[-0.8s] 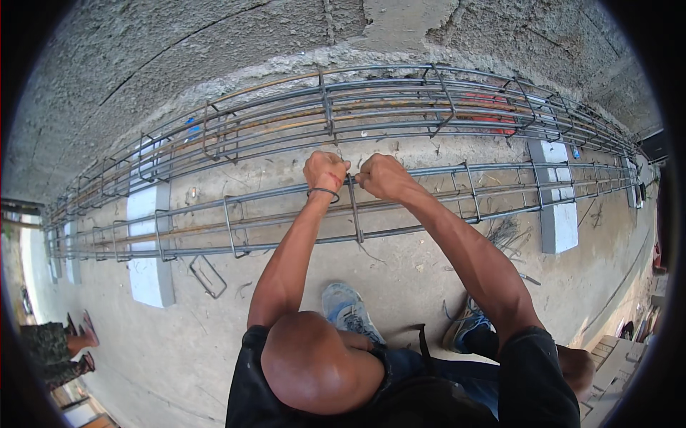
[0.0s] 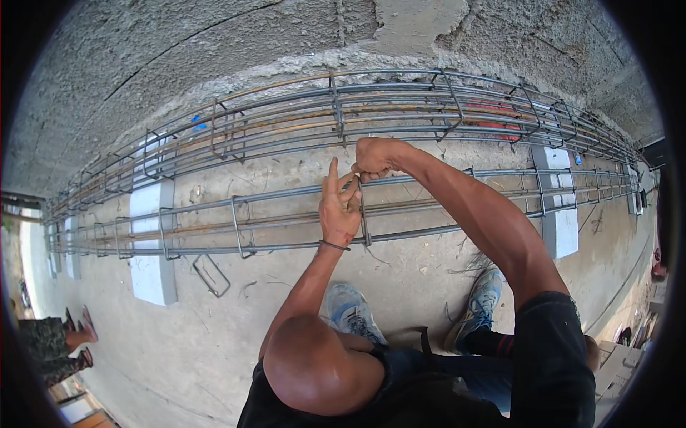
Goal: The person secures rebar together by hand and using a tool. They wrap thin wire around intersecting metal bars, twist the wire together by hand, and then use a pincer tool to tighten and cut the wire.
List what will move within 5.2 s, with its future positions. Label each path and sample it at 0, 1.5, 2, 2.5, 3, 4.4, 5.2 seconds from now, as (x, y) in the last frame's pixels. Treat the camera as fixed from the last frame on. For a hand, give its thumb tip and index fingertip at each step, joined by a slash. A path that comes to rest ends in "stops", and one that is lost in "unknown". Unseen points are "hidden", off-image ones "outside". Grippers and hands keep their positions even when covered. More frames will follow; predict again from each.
metal pincers with blue handles: hidden (521, 287) (521, 287) (521, 287) (512, 282) (422, 150) (382, 151)
left hand: (360, 193)/(336, 160) (367, 179)/(361, 173) (363, 170)/(361, 170) (359, 176)/(361, 173) (336, 163)/(337, 162) (330, 170)/(334, 164) (359, 181)/(357, 172)
right hand: (356, 173)/(368, 180) (370, 168)/(369, 165) (373, 170)/(375, 163) (536, 292)/(536, 287) (514, 299)/(516, 281) (447, 146)/(430, 144) (406, 148)/(391, 146)

